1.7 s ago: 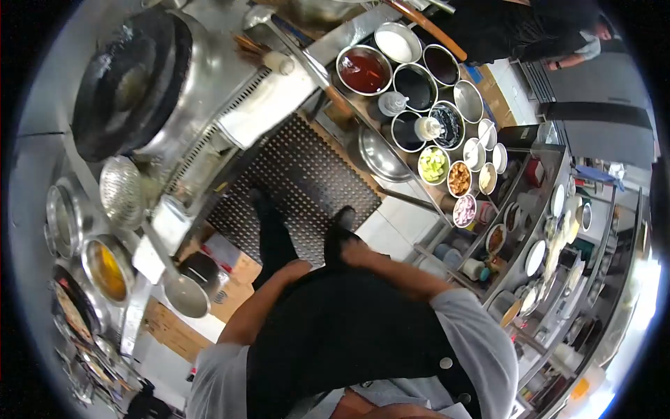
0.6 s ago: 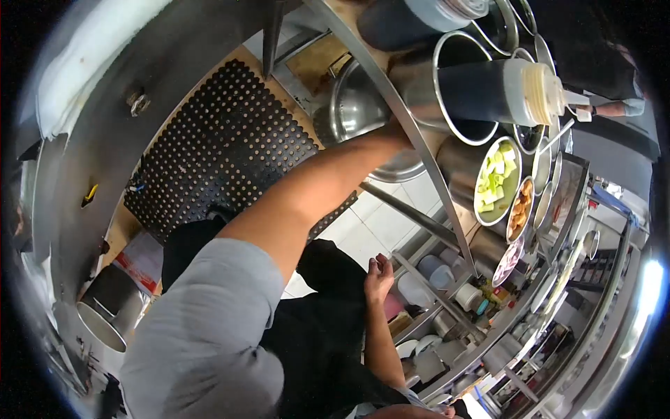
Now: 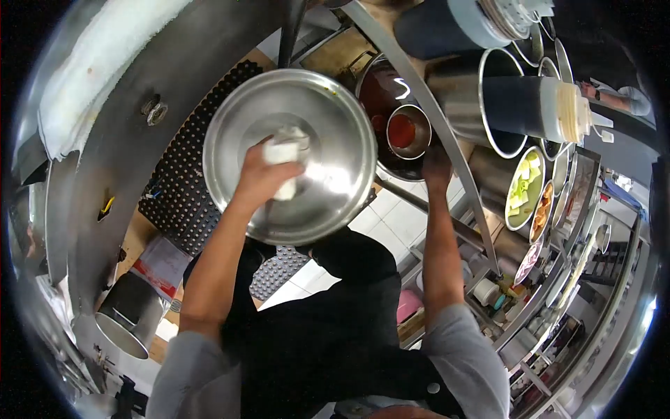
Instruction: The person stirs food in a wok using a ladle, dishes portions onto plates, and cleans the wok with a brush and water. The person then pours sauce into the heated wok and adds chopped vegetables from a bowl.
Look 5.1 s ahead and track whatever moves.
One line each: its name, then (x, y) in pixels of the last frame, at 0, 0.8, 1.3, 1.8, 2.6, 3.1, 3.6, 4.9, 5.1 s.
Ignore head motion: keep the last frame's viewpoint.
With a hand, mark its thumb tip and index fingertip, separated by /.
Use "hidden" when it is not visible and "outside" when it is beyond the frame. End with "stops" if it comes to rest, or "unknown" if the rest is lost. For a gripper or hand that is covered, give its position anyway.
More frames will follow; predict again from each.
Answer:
large round steel lid: (290, 156) (247, 176) (263, 177) (270, 195) (246, 223) (173, 284) (159, 338) (180, 352) (165, 349)
small crumpled white cloth: (283, 156) (259, 181) (251, 177) (282, 193) (256, 226) (178, 301) (151, 358) (156, 362) (143, 359)
metal sauce scoop bowl: (408, 132) (403, 110) (400, 98) (416, 128) (410, 158) (394, 222) hidden hidden hidden
left hand: (295, 167)/(291, 148) (268, 190)/(259, 176) (261, 181)/(246, 169) (290, 204)/(272, 182) (261, 236)/(246, 214) (182, 310)/(168, 291) (158, 366)/(140, 347) (162, 365)/(149, 359) (150, 363)/(137, 355)
right hand: (427, 148)/(432, 148) (432, 100)/(437, 100) (408, 118)/(407, 116) (427, 147)/(424, 146) (417, 185)/(416, 181) (431, 248)/(430, 253) unknown

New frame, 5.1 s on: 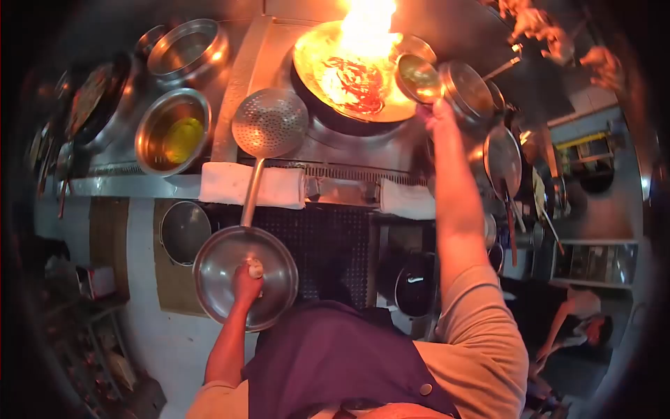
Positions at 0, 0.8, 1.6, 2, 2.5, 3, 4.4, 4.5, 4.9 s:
large round steel lid: (245, 278) (333, 278) (403, 285) (407, 289) stops
small crumpled white cloth: (254, 268) (341, 278) hidden hidden (339, 286) (371, 304) (367, 409) (360, 385) (231, 170)
metal sauce scoop bowl: (418, 79) (411, 294) hidden hidden hidden hidden hidden hidden hidden
steel bowl of chopped onions and peppers: hidden hidden hidden hidden hidden outside outside (367, 415) (291, 225)
left hand: (259, 274)/(251, 262) (342, 284)/(341, 273) (425, 303)/(428, 298) (408, 300)/(412, 294) (338, 292)/(337, 279) (363, 315)/(369, 306) outside/(370, 408) (353, 398)/(363, 387) (255, 194)/(257, 174)
right hand: (427, 93)/(424, 91) (412, 301)/(408, 303) (383, 342)/(389, 344) (380, 333)/(387, 333) (411, 287)/(413, 291) (376, 383)/(367, 384) outside (357, 415)/(349, 412) (348, 338)/(347, 337)

